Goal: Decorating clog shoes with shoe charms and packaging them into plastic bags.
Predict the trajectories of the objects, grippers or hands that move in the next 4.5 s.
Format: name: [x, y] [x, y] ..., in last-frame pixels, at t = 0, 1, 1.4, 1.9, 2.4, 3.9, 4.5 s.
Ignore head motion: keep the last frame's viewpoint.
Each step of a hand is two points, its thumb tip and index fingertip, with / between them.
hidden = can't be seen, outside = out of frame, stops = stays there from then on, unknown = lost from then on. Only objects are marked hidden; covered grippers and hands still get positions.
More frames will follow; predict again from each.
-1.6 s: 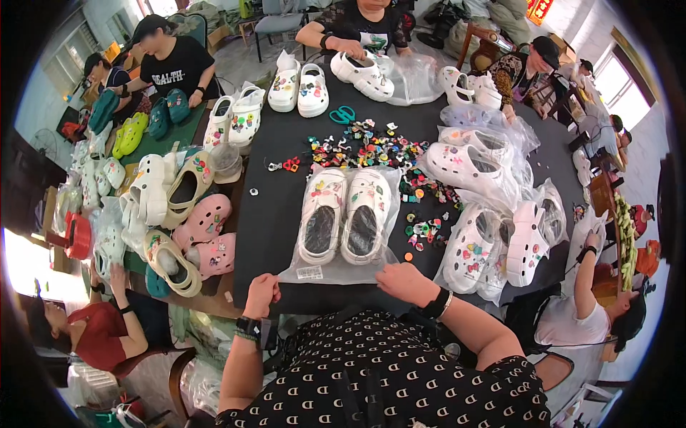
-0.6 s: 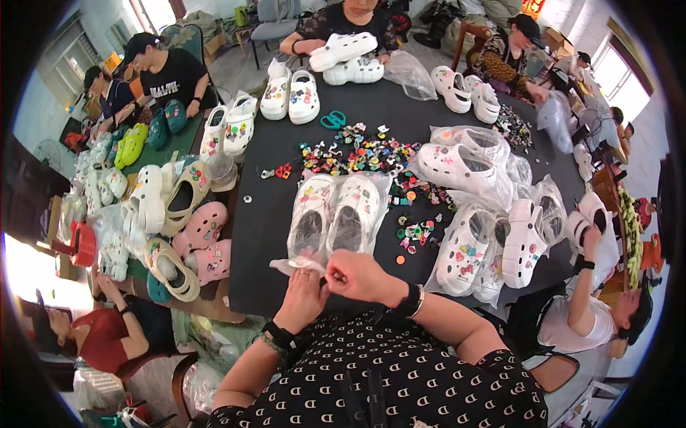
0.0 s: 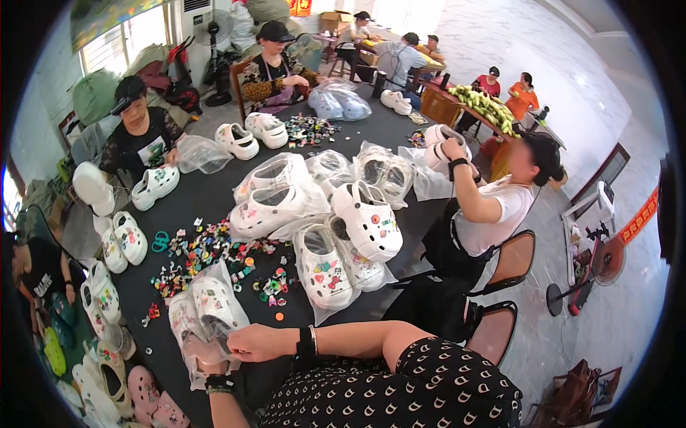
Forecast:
white clog with colorful charms: [189, 326] [209, 342] [212, 342] [217, 344] [217, 345] [218, 347] [197, 331]
white clog with colorful charms: [221, 310] [258, 352] [255, 369] [262, 371] [257, 361] [257, 360] [232, 316]
clear plastic bag: [207, 321] [232, 342] [231, 350] [241, 350] [241, 347] [238, 348] [215, 323]
left hand: [210, 337]/[201, 338] [229, 372]/[230, 373] [238, 375]/[236, 367] [228, 376]/[227, 369] [240, 364]/[226, 358] [243, 392]/[250, 394] [248, 349]/[257, 351]
right hand: [238, 356]/[240, 350] [255, 257]/[257, 268] [235, 267]/[247, 268] [242, 266]/[259, 270] [247, 304]/[241, 286] [284, 337]/[252, 331] [227, 311]/[220, 308]

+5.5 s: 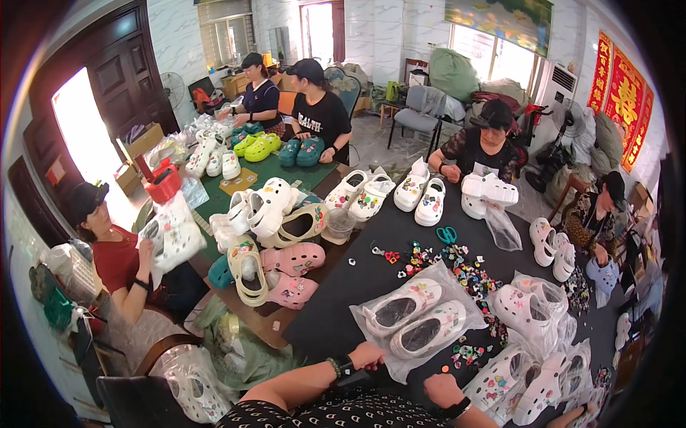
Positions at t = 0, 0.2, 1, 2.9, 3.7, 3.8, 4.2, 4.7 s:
white clog with colorful charms: [402, 306] [402, 306] [404, 304] [371, 315] stops
white clog with colorful charms: [429, 330] [429, 330] [433, 327] [383, 351] stops
clear plastic bag: [418, 319] [418, 319] [421, 317] [433, 326] [412, 362] [426, 350] [448, 342] [409, 325]
left hand: [388, 352]/[380, 363] [389, 347]/[377, 360] [412, 337]/[404, 314] [409, 327]/[425, 334] [413, 356]/[423, 342] [421, 360]/[426, 321] [416, 343]/[425, 335] [406, 334]/[407, 312]
right hand: [420, 392]/[428, 389] [426, 389]/[437, 386] [412, 361]/[413, 362] [470, 383]/[436, 383] [409, 358]/[421, 329] [423, 348]/[436, 328] [452, 331]/[470, 315] [416, 360]/[410, 338]

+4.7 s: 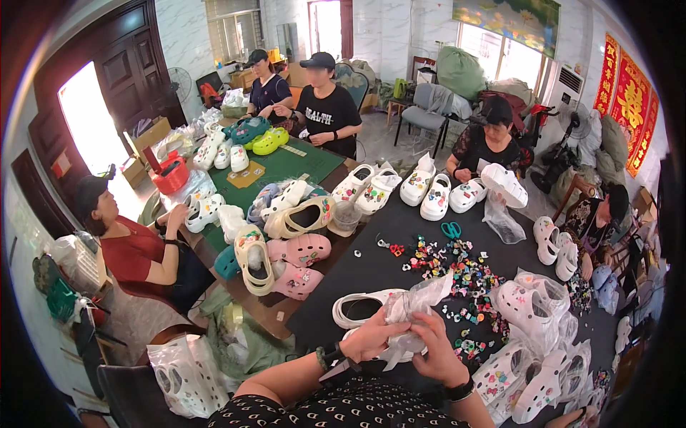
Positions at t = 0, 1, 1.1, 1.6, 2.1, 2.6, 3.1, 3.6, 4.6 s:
clear plastic bag: [413, 316] [381, 323] [379, 321] [357, 310] [364, 310] stops
small shoe charm: hidden hidden hidden hidden hidden hidden hidden [460, 345] [430, 333]
left hand: [409, 325]/[411, 303] [388, 329]/[396, 321] [385, 329]/[391, 318] [353, 312]/[359, 303] [360, 310]/[370, 305] [358, 320]/[366, 308] [365, 309]/[366, 307] [365, 322]/[364, 316] [402, 341]/[405, 337]
right hand: [419, 352]/[413, 329] [401, 347]/[399, 328] [398, 350]/[395, 330] [432, 350]/[429, 343] [435, 364]/[433, 359] [431, 370]/[428, 367] [426, 376]/[424, 373] [458, 350]/[464, 344] [435, 335]/[436, 331]

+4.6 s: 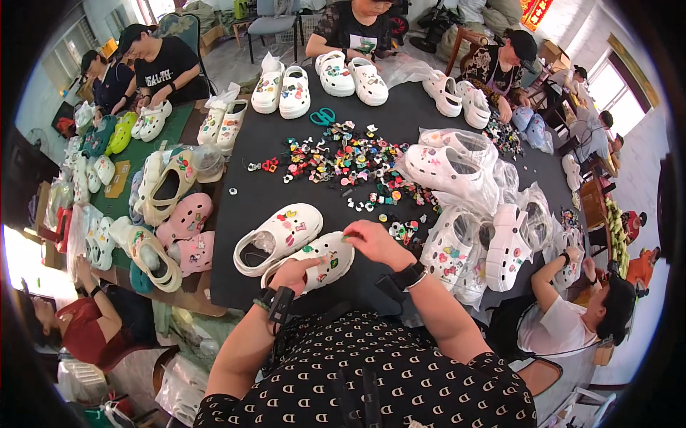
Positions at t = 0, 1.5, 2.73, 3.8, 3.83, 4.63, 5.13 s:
white clog with colorful charms: [315, 263] [308, 272] [297, 282] [306, 278] stops
small shoe charm: [344, 238] [333, 248] [323, 258] hidden hidden hidden hidden
left hand: [321, 259]/[323, 253] [335, 270]/[336, 254] [306, 268]/[311, 280] [285, 228]/[278, 242] [290, 228]/[282, 240] [287, 235]/[277, 244] [289, 238]/[280, 244]
right hand: [350, 238]/[350, 232] [336, 253]/[339, 248] [324, 265]/[324, 254] [354, 207]/[355, 194] [363, 207]/[363, 196] [310, 213]/[307, 206] [301, 222]/[300, 219]

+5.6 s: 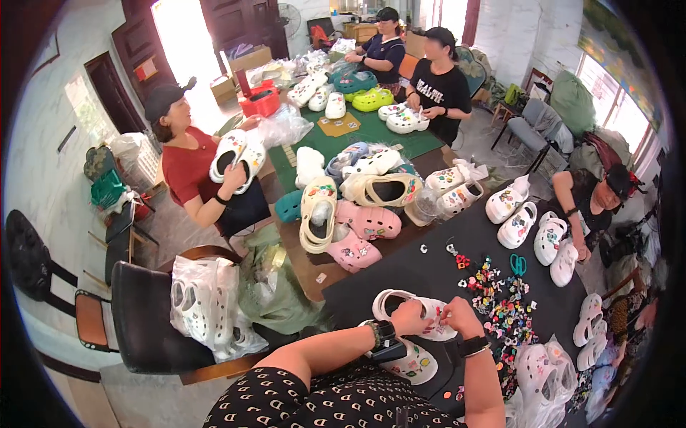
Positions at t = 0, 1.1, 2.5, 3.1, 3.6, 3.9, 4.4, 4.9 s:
white clog with colorful charms: [418, 315] [418, 316] [368, 156] [314, 160] [318, 164] stops
white clog with colorful charms: [409, 362] [409, 362] [394, 189] [365, 152] stops
left hand: [430, 322]/[417, 316] [423, 324]/[412, 316] [361, 186]/[349, 183] [334, 161]/[329, 157] [365, 284]/[373, 260] [377, 327]/[389, 296] [374, 332]/[387, 296] [380, 343]/[393, 306]
right hand: [442, 326]/[443, 319] [452, 327]/[465, 317] [447, 379]/[457, 373] [444, 377]/[455, 371] [449, 367]/[455, 365] [473, 359]/[471, 366] outside outside

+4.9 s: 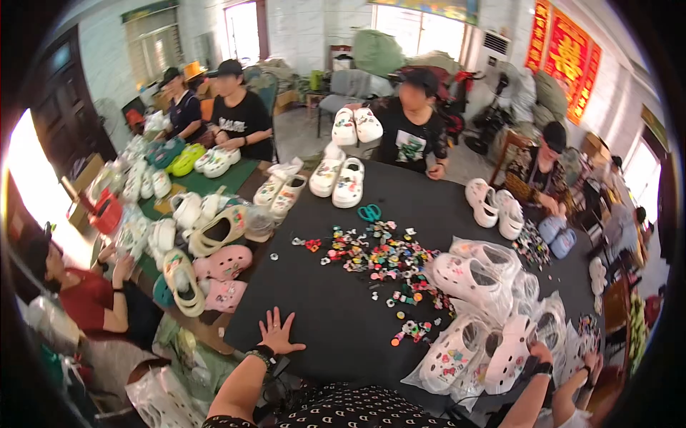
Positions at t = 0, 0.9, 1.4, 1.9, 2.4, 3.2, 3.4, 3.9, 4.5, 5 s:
white platform clog with charms: [509, 353] [380, 333] [321, 351] [327, 347] stops
white platform clog with charms: hidden [368, 285] [308, 315] stops
small shoe charm: hidden hidden hidden hidden hidden hidden [373, 288] [334, 309] [330, 302] [334, 300]
left hand: [305, 349]/[291, 314] [299, 334]/[291, 313] [251, 336]/[245, 325] [295, 328]/[295, 317] [310, 308]/[309, 316] [315, 314]/[305, 316] [315, 314]/[306, 317] [316, 314]/[308, 315] [323, 317]/[311, 316] [322, 318]/[310, 317]
right hand: [526, 345]/[529, 347] [390, 315]/[393, 312] [307, 344]/[304, 338] [374, 333]/[376, 325] [366, 357]/[368, 350] [394, 304]/[396, 297] [377, 299]/[376, 293] [336, 314]/[338, 311] [337, 316]/[334, 304] [336, 318]/[335, 295]

